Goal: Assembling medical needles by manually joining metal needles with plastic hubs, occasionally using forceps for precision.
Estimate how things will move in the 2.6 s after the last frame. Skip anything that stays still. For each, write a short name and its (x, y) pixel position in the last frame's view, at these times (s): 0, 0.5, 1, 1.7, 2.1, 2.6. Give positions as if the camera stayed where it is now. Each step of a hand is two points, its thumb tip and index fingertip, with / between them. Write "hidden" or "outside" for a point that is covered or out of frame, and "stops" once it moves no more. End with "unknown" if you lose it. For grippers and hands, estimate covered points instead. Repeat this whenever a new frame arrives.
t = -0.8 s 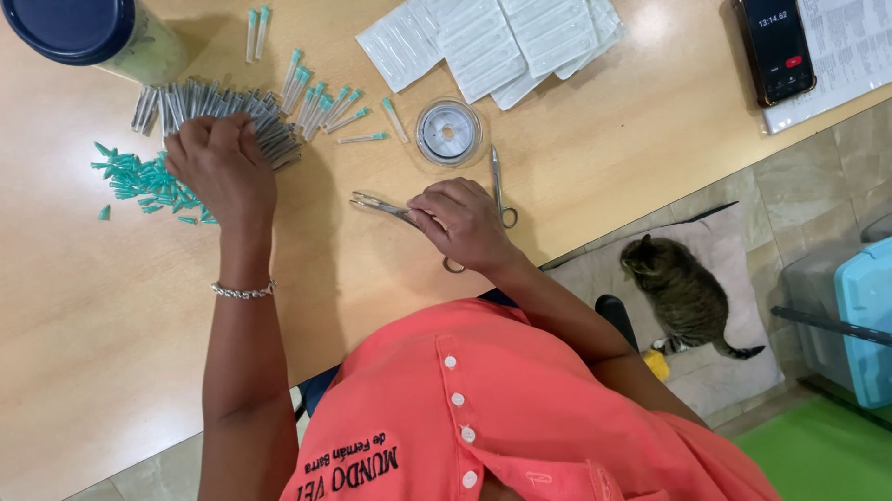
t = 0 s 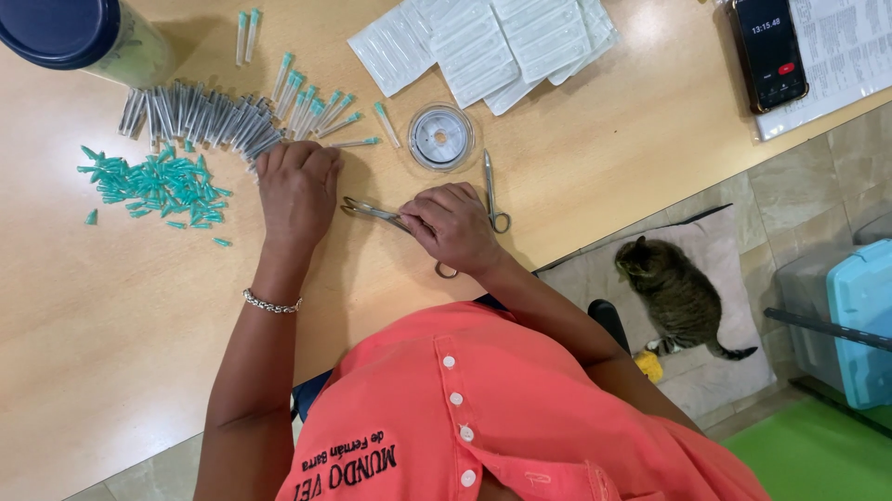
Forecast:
capped needle with teal hub: (387, 125) (387, 125) (387, 125) (377, 113) (370, 105) (415, 214)
left hand: (340, 160)/(332, 153) (327, 129)/(331, 127) (318, 133)/(326, 128) (374, 123)/(379, 136) (367, 124)/(365, 99) (406, 216)/(402, 206)

